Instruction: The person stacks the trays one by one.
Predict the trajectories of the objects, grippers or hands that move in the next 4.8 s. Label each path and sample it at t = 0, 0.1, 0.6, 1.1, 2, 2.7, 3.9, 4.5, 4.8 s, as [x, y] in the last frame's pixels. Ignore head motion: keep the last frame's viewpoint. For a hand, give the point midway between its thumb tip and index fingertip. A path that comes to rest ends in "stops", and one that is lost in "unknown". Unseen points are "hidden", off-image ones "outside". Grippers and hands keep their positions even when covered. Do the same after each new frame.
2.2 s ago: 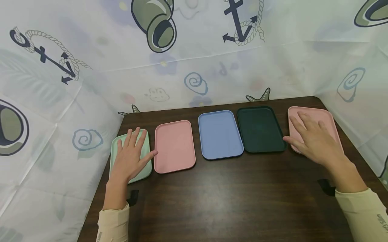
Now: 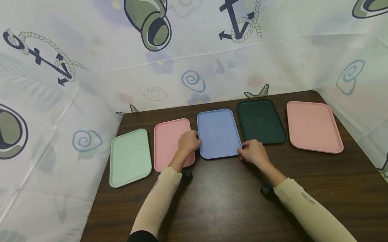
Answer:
pink tray: [173, 144] [173, 144] [173, 144] [173, 144] [173, 144] [173, 144] [172, 155] [194, 154] [215, 159]
left hand: [193, 140] [192, 141] [193, 143] [193, 142] [157, 154] [151, 164] [150, 175] [174, 177] [190, 180]
right hand: [235, 148] [234, 149] [234, 153] [234, 153] [211, 166] [187, 157] [188, 163] [215, 168] [234, 178]

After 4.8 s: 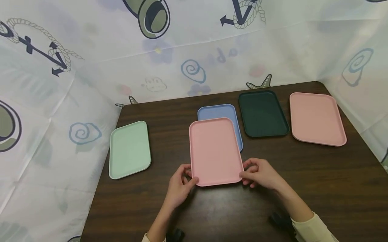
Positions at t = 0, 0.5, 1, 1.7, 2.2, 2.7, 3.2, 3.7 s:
pink tray: [216, 152] [222, 151] [221, 145] [221, 136] [220, 129] [219, 127] [220, 126] [223, 127]
left hand: [191, 173] [197, 170] [197, 162] [197, 155] [197, 149] [198, 147] [198, 146] [203, 152]
right hand: [235, 171] [240, 170] [239, 162] [238, 151] [237, 144] [236, 141] [237, 142] [252, 140]

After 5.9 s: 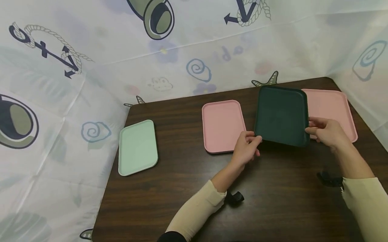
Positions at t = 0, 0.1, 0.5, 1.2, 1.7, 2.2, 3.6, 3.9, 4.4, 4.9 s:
dark green tray: [282, 116] [281, 117] [256, 136] [228, 172] [230, 164] [229, 156] [227, 133] [226, 130] [225, 126] [225, 126]
left hand: [254, 136] [251, 137] [225, 162] [200, 200] [202, 191] [203, 175] [201, 150] [201, 146] [200, 142] [200, 140]

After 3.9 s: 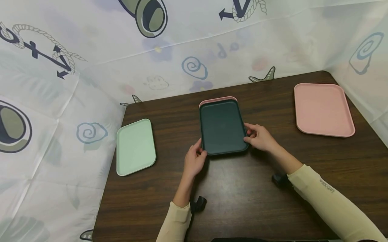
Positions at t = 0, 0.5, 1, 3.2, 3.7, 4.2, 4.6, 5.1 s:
dark green tray: [224, 128] [223, 124] [224, 123] [215, 125] stops
pink tray: [324, 110] [324, 110] [324, 110] [322, 110] [321, 110] [319, 114] [307, 119] [271, 128]
left hand: [198, 145] [197, 141] [198, 139] [287, 134] [295, 128] [291, 130] [278, 130] [245, 149]
right hand: [239, 131] [238, 127] [238, 126] [347, 119] unknown

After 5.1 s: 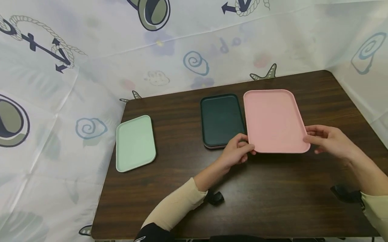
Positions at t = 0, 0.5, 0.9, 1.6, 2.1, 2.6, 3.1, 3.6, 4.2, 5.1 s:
pink tray: [275, 121] [235, 147] [228, 157] [227, 148] [225, 139] [224, 131] [223, 124] [222, 121] stops
left hand: [247, 144] [207, 173] [201, 184] [202, 172] [199, 159] [198, 149] [198, 141] [197, 137] [197, 135] [184, 152]
right hand: [298, 134] [258, 161] [249, 171] [247, 160] [244, 150] [242, 140] [241, 133] [240, 128] [239, 127] [221, 135]

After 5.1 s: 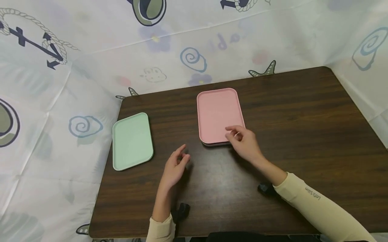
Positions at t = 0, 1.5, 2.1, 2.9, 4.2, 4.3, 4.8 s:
mint green tray: [132, 141] [137, 143] [149, 152] [163, 140] [225, 144] [224, 142] [224, 132]
left hand: [182, 150] [117, 167] [135, 175] [146, 168] [198, 164] [197, 161] [197, 150]
right hand: [220, 133] [164, 149] [169, 147] [186, 146] [244, 162] [244, 159] [243, 147]

